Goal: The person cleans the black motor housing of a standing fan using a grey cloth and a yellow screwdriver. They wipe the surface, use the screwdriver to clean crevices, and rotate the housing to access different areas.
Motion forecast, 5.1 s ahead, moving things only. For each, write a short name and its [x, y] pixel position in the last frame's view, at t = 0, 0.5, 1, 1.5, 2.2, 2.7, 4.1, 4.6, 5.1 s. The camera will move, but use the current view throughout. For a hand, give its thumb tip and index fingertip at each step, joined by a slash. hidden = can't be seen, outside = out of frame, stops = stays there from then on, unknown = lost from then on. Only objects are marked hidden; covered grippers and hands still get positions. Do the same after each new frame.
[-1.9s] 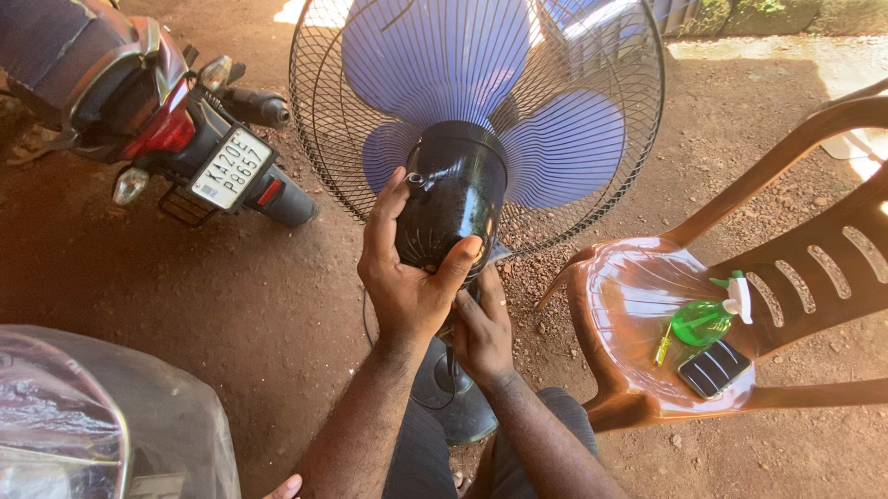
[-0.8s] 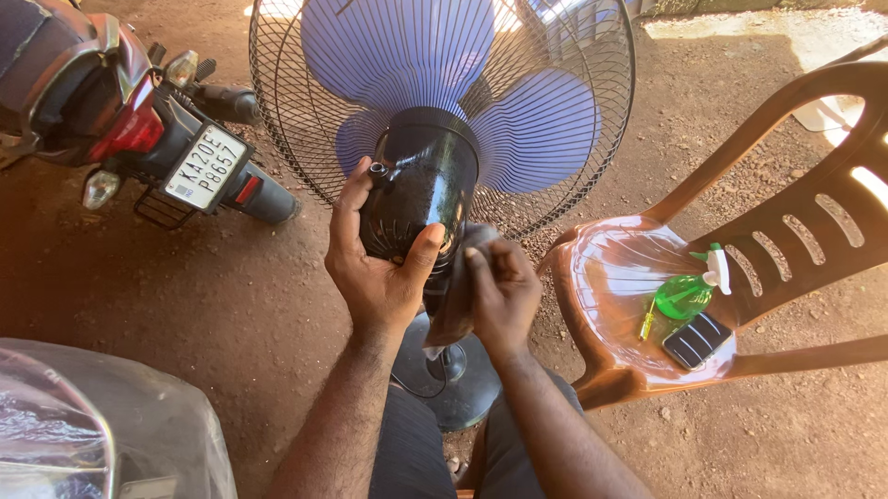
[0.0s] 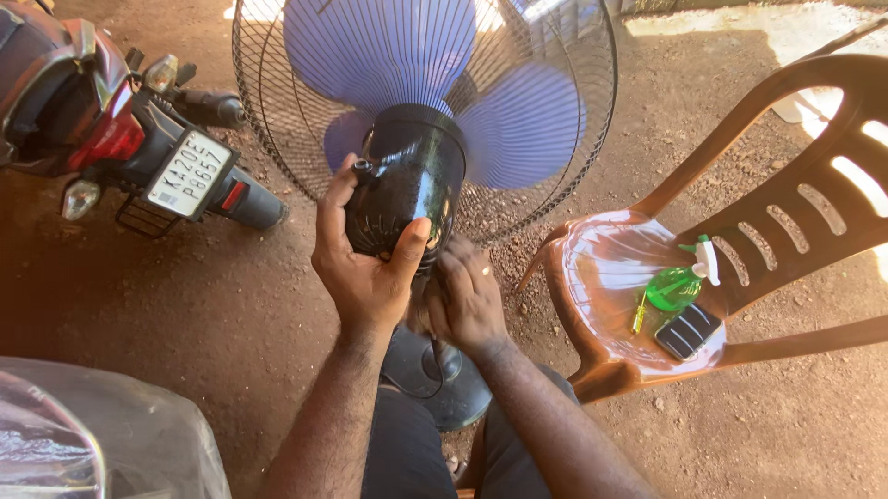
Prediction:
grey cloth: [422, 302] [427, 308] [436, 300] [438, 294] [434, 295] [435, 282] [432, 304] [434, 306] [435, 292]
right hand: [437, 282]/[441, 253] [428, 272]/[451, 226] [450, 233]/[449, 228] [443, 232]/[450, 229] [446, 231]/[445, 228] [437, 258]/[447, 229] [450, 242]/[442, 237] [452, 214]/[453, 223] [436, 270]/[457, 234]

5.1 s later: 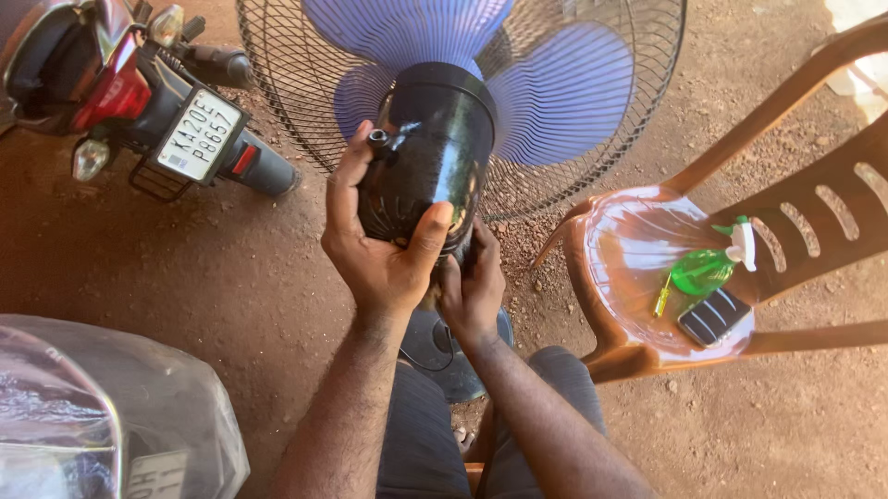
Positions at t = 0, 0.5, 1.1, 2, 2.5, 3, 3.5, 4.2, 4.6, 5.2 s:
grey cloth: [447, 277] [497, 237] [460, 274] [460, 285] [482, 291] [474, 303] [446, 314] [418, 311] [396, 264] [381, 225]
left hand: [444, 210]/[369, 145] [445, 209]/[376, 141] [444, 204]/[370, 140] [442, 207]/[370, 140] [440, 205]/[368, 135] [405, 199]/[345, 149] [459, 316]/[449, 296] [347, 271]/[361, 277] [361, 263]/[348, 212] [421, 218]/[325, 216]
right hand: [449, 254]/[474, 217] [511, 235]/[513, 224] [474, 246]/[469, 239] [463, 236]/[464, 229] [499, 281]/[505, 270] [489, 295]/[495, 283] [457, 312]/[463, 296] [464, 313]/[482, 310] [468, 268]/[472, 264] [461, 250]/[480, 252]

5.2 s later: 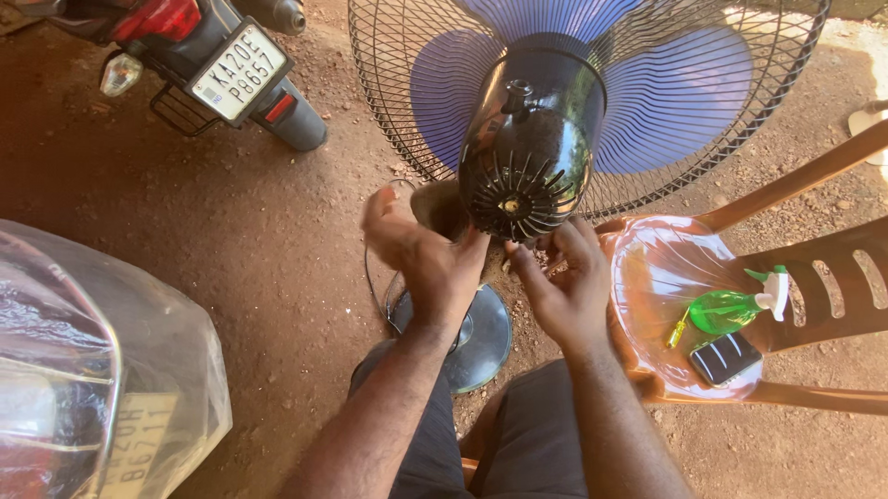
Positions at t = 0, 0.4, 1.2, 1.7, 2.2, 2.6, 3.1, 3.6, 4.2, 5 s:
black standing fan with blue blades: [537, 119] [534, 121] [550, 141] [554, 141] [516, 126] [515, 130] [519, 129] [513, 129] [506, 129] [499, 128]
grey cloth: [444, 211] [469, 237] [516, 259] [453, 265] [481, 238] [445, 249] [507, 264] [484, 226] [454, 250] [445, 259]
left hand: [486, 211]/[394, 190] [499, 228]/[484, 191] [505, 211]/[509, 214] [537, 232]/[521, 207] [508, 199]/[508, 198] [510, 222]/[488, 190] [503, 187]/[498, 200] [504, 206]/[504, 197] [511, 238]/[486, 189] [506, 208]/[496, 195]
right hand: [517, 251]/[538, 256] [630, 156]/[611, 104] [589, 136]/[555, 107] [603, 130]/[573, 103] [542, 120]/[527, 90] [543, 122]/[519, 84] [547, 120]/[519, 81] [541, 122]/[516, 82] [534, 121]/[510, 82] [531, 118]/[508, 82]

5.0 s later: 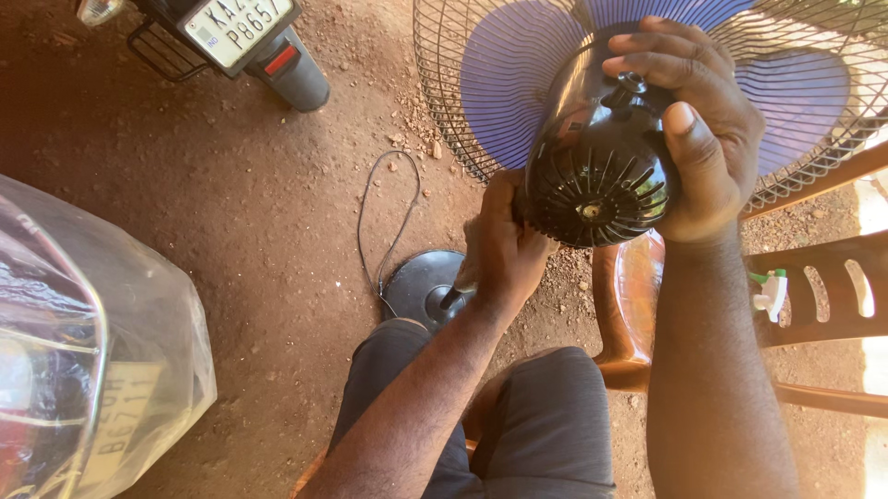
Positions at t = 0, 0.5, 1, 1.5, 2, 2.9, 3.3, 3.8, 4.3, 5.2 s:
grey cloth: [479, 247] [520, 223] [516, 231] [505, 231] [501, 217] [497, 213] [525, 308] [513, 266] [521, 252] [527, 260]
left hand: [552, 200]/[544, 186] [552, 184]/[535, 193] [548, 242]/[542, 181] [493, 233]/[498, 217] [517, 203]/[510, 177] [515, 222]/[504, 205] [540, 228]/[527, 228] [522, 250]/[518, 259] [530, 240]/[523, 253] [526, 226]/[519, 236]

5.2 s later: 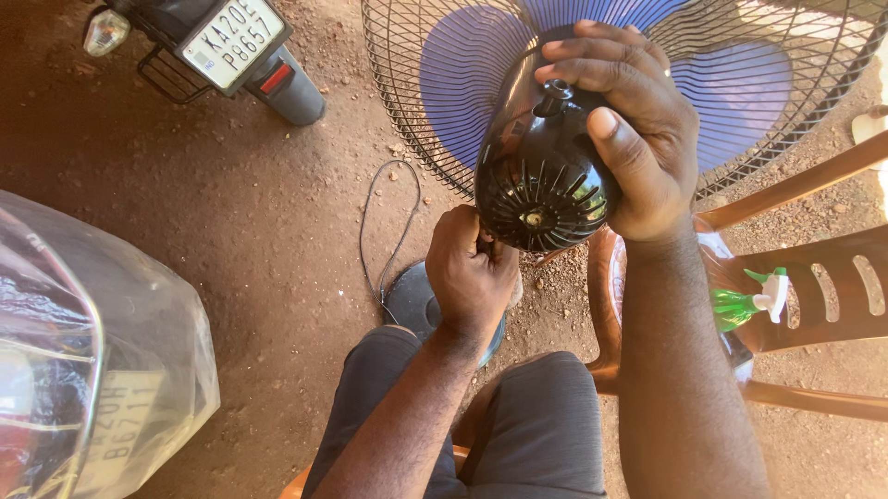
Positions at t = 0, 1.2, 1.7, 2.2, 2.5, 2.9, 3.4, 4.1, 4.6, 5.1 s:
black standing fan with blue blades: [555, 122] [570, 122] [570, 122] [569, 115] [546, 111] [525, 114] stops
grey cloth: [502, 263] [501, 319] [571, 312] [590, 277] [555, 241] [536, 236] [537, 238] [533, 246] [537, 239] [524, 239]
left hand: [501, 230]/[491, 240] [520, 288]/[515, 270] [564, 337]/[577, 328] [510, 243]/[491, 185] [522, 232]/[530, 207] [489, 224]/[509, 210] [497, 228]/[516, 212] [501, 220]/[519, 202] [501, 217]/[517, 200] [517, 252]/[477, 117]
right hand: [594, 119]/[551, 70] [558, 279]/[561, 270] [556, 315]/[537, 296] [582, 299]/[591, 239] [523, 286]/[560, 225] [541, 252]/[543, 222] [541, 240]/[553, 199] [538, 226]/[546, 194] [557, 212]/[548, 191] [522, 246]/[529, 204]

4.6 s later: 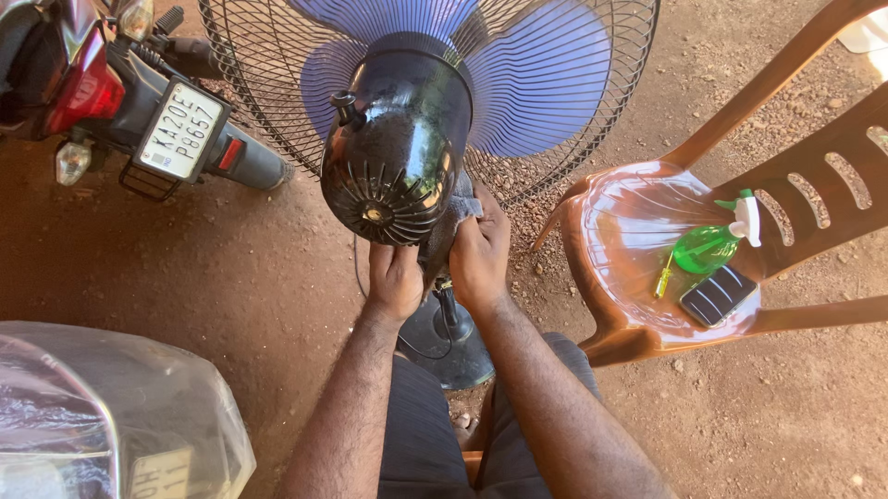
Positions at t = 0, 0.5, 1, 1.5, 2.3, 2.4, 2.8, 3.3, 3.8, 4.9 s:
black standing fan with blue blades: [401, 122] [384, 128] [395, 113] [395, 126] [393, 137] [393, 141] [394, 146] [394, 148] [388, 149] [390, 136]
grey cloth: [447, 233] [435, 236] [434, 230] [441, 225] [450, 234] [443, 223] [441, 227] [449, 211] [449, 208] [504, 270]
left hand: [412, 222]/[425, 201] [365, 259]/[285, 158] [438, 173]/[325, 88] [437, 203]/[332, 132] [428, 230]/[327, 155] [428, 233]/[328, 159] [428, 238]/[324, 166] [429, 244]/[330, 169] [429, 240]/[325, 169] [318, 311]/[321, 278]
right hand: [455, 203]/[444, 186] [434, 243]/[431, 203] [437, 253]/[442, 201] [438, 244]/[447, 188] [448, 233]/[443, 197] [440, 236]/[440, 186] [416, 240]/[439, 193] [435, 217]/[437, 196] [436, 218]/[442, 186] [545, 257]/[499, 238]

